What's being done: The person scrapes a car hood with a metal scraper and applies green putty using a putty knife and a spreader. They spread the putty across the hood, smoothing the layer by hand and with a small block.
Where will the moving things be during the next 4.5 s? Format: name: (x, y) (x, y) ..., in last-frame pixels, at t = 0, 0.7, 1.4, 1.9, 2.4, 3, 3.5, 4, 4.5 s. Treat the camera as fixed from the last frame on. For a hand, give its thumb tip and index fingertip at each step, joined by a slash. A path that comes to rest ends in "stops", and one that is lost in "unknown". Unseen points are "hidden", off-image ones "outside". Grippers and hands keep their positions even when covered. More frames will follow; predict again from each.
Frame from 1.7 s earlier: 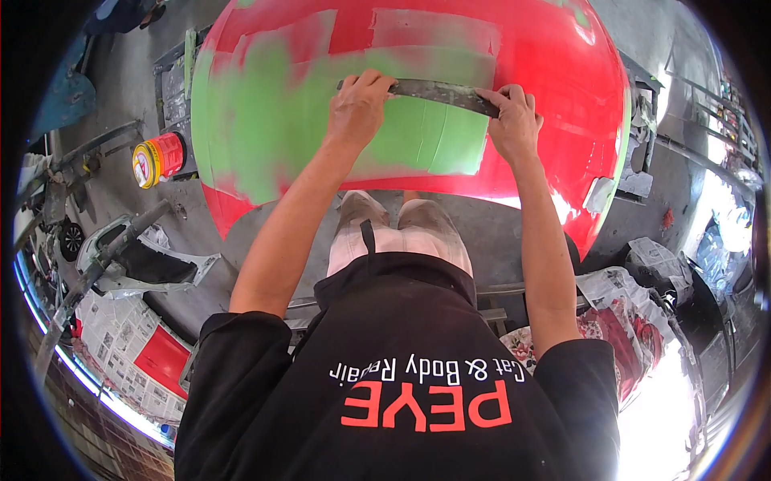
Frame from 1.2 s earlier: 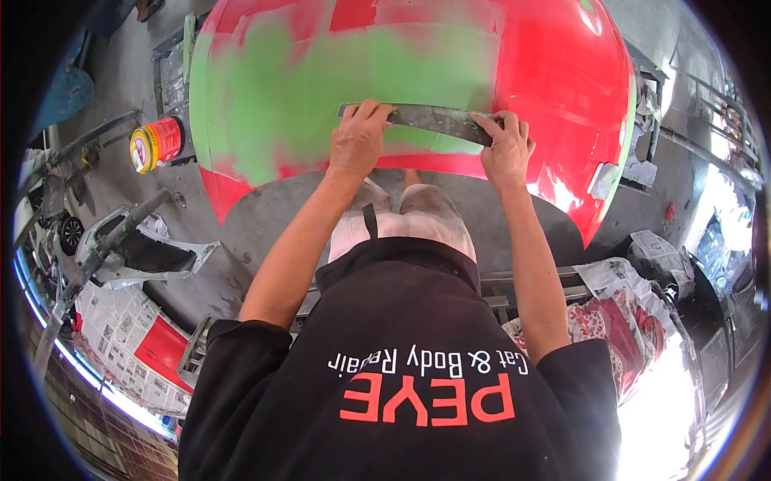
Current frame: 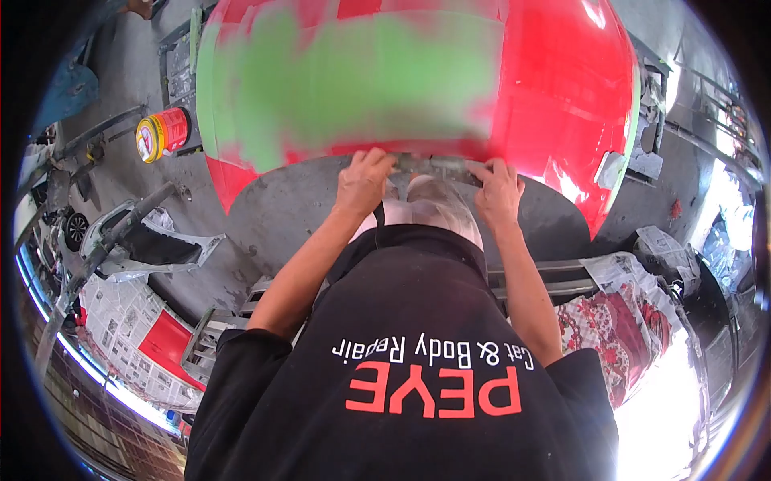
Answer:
long flexible metal scraper: (428, 167) outside outside outside (425, 27) (420, 68) (419, 102) (420, 133) (418, 162)
left hand: (387, 173)/(392, 161) outside outside outside (382, 30)/(384, 20) (376, 74)/(383, 59) (377, 109)/(383, 91) (377, 140)/(382, 124) (376, 166)/(382, 150)
right hand: (486, 188)/(471, 167) (503, 14)/outside (510, 2)/outside (509, 16)/outside (505, 51)/(481, 28) (497, 96)/(476, 67) (490, 129)/(472, 99) (482, 160)/(467, 129) (474, 187)/(462, 157)

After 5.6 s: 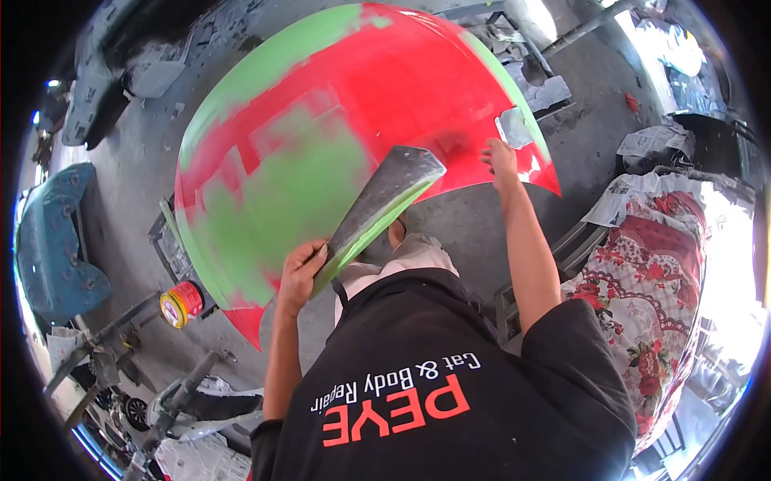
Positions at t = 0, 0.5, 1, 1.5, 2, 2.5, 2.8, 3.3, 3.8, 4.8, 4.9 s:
long flexible metal scraper: (373, 210) (324, 202) (312, 199) (294, 198) (298, 199) (293, 217) (287, 183) (264, 157) (270, 124) (268, 163) (261, 151)
wide square putty knife: (514, 127) (513, 124) (512, 125) (522, 124) (384, 121) (333, 159) (313, 223) (308, 280) (310, 263) (343, 133) (313, 201)
left hand: (325, 252)/(332, 250) (293, 265)/(299, 254) (288, 265)/(294, 254) (275, 264)/(283, 254) (271, 260)/(279, 251) (269, 272)/(275, 264) (265, 250)/(272, 243) (245, 220)/(258, 206) (249, 210)/(258, 196) (245, 239)/(253, 228) (242, 227)/(253, 215)
right hand: (489, 138)/(485, 141) (500, 124)/(526, 150) (498, 122)/(518, 147) (522, 128)/(532, 130) (406, 87)/(384, 65) (340, 129)/(335, 93) (318, 184)/(322, 154) (313, 238)/(314, 209) (305, 233)/(301, 243) (361, 91)/(369, 72) (328, 156)/(331, 134)

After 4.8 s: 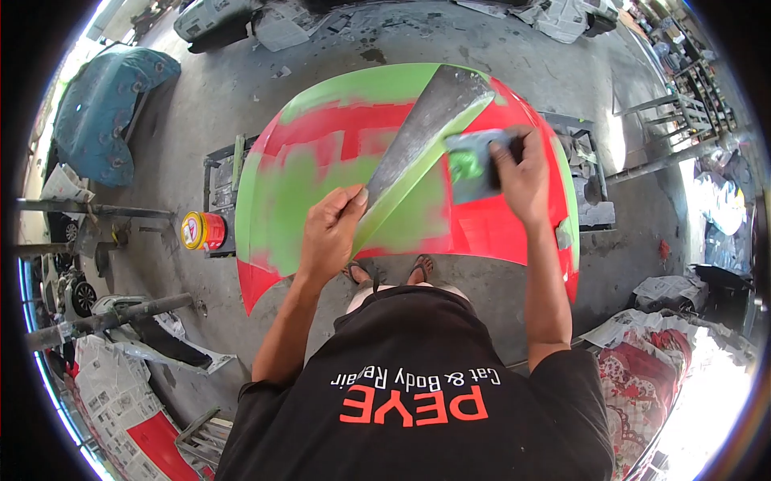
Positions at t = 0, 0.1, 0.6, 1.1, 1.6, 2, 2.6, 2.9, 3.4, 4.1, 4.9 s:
long flexible metal scraper: (413, 154) (410, 143) (376, 109) (393, 138) (275, 221) (224, 233) (232, 189) (235, 179) (239, 173) (232, 180) (232, 180)
wide square putty knife: (479, 165) (439, 196) (392, 248) (435, 167) (425, 192) (369, 246) (378, 298) (384, 315) (388, 318) (361, 222) (412, 225)
left hand: (362, 195)/(367, 193) (362, 186)/(370, 184) (339, 156)/(352, 148) (336, 204)/(341, 198) (263, 265)/(271, 259) (223, 260)/(228, 258) (227, 214)/(231, 214) (231, 200)/(233, 201) (230, 200)/(228, 200) (333, 244)/(352, 227) (396, 237)/(399, 215)
right hand: (495, 146)/(506, 137) (453, 175)/(463, 162) (403, 216)/(401, 211) (429, 151)/(416, 149) (428, 184)/(420, 184) (367, 236)/(368, 231) (379, 291)/(380, 284) (388, 308)/(389, 301) (394, 316)/(396, 306) (390, 238)/(396, 225) (554, 230)/(565, 251)

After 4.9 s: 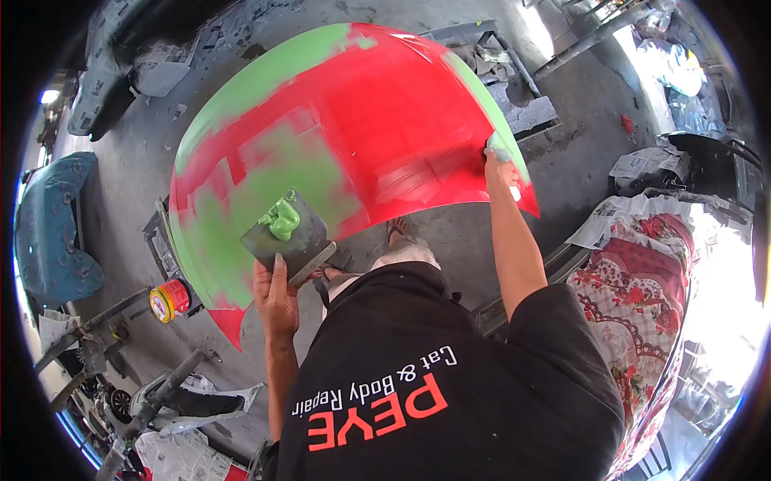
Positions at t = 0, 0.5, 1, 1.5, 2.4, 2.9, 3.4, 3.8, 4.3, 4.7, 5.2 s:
wide square putty knife: (289, 238) (288, 258) (267, 284) (233, 360) (194, 419) (171, 405) (172, 413) (164, 415) (128, 377) (98, 325) (74, 252)
small green-stained spreader: (498, 148) (497, 145) (301, 266) (214, 363) (168, 418) (164, 391) (170, 402) (158, 396) (122, 354) (90, 312) (63, 255)
left hand: (277, 260)/(273, 234) (275, 279)/(271, 257) (261, 305)/(250, 289) (237, 374)/(226, 363) (193, 429)/(192, 421) (170, 413)/(171, 406) (170, 417)/(172, 412) (162, 418)/(164, 415) (124, 381)/(125, 377) (93, 329)/(94, 321) (70, 255)/(72, 247)
right hand: (486, 150)/(508, 167) (491, 148)/(509, 149) (324, 244)/(313, 241) (225, 337)/(220, 328) (182, 398)/(175, 405) (166, 380)/(164, 370) (174, 393)/(172, 388) (163, 388)/(162, 384) (126, 348)/(128, 343) (96, 307)/(96, 303) (71, 256)/(71, 246)

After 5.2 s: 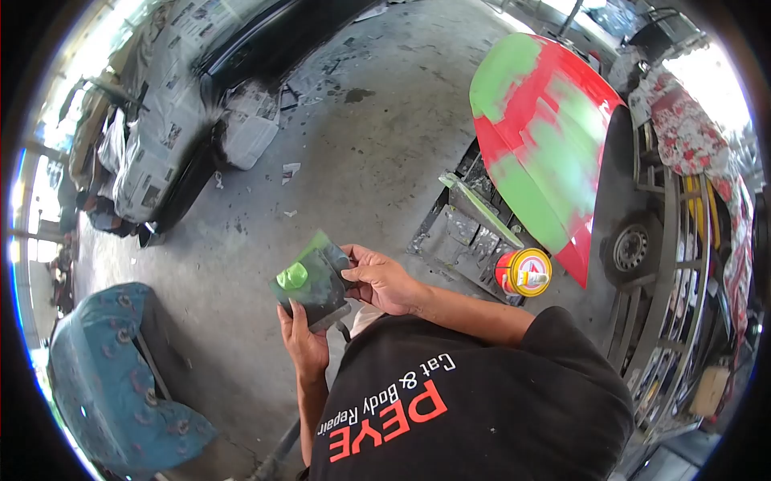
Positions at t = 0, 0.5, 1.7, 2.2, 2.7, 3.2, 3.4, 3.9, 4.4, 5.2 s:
wide square putty knife: (310, 289) (262, 201) (384, 24) outside outside outside outside outside outside (536, 19)
small green-stained spreader: (330, 262) (284, 190) (395, 34) outside outside outside outside outside outside (530, 24)
small sanding block: hidden hidden hidden hidden (563, 44) (563, 44) (563, 44) (565, 46) (559, 33) (473, 97)
left hand: (292, 303)/(289, 287) (243, 205)/(249, 196) (376, 11)/(379, 16) outside outside outside outside outside outside (539, 8)/(545, 16)
right hand: (344, 269)/(328, 255) (337, 197)/(341, 177) (451, 122)/(467, 111) (444, 113)/(463, 112) (484, 52)/(487, 53) (521, 18)/(523, 20) (531, 27)/(539, 31) (558, 47)/(569, 54) (553, 31)/(557, 33) (471, 96)/(467, 106)

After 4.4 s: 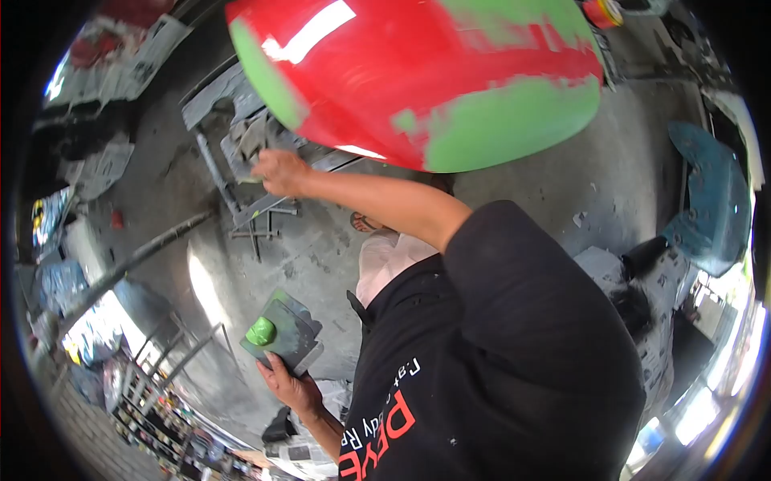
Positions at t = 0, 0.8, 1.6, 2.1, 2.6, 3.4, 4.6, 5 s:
wide square putty knife: (282, 334) (460, 154) (547, 122) (558, 115) (550, 121) (562, 117) (558, 120) (549, 129)
small green-stained spreader: (299, 317) (475, 152) (549, 126) (560, 119) (553, 123) (565, 119) (562, 121) (554, 127)
small sanding block: (255, 168) (592, 115) (592, 107) (591, 112) (588, 114) (590, 107) (592, 96) (583, 124)
left hand: (267, 356)/(262, 341) (465, 167)/(420, 151) (560, 131)/(539, 107) (570, 112)/(546, 100) (557, 135)/(541, 105) (569, 113)/(549, 101) (566, 116)/(542, 105) (559, 128)/(529, 118)
right hand: (266, 183)/(254, 174) (581, 121)/(590, 116) (576, 113)/(587, 107) (579, 127)/(587, 111) (579, 129)/(585, 111) (578, 122)/(586, 106) (579, 102)/(587, 99) (576, 115)/(572, 110)

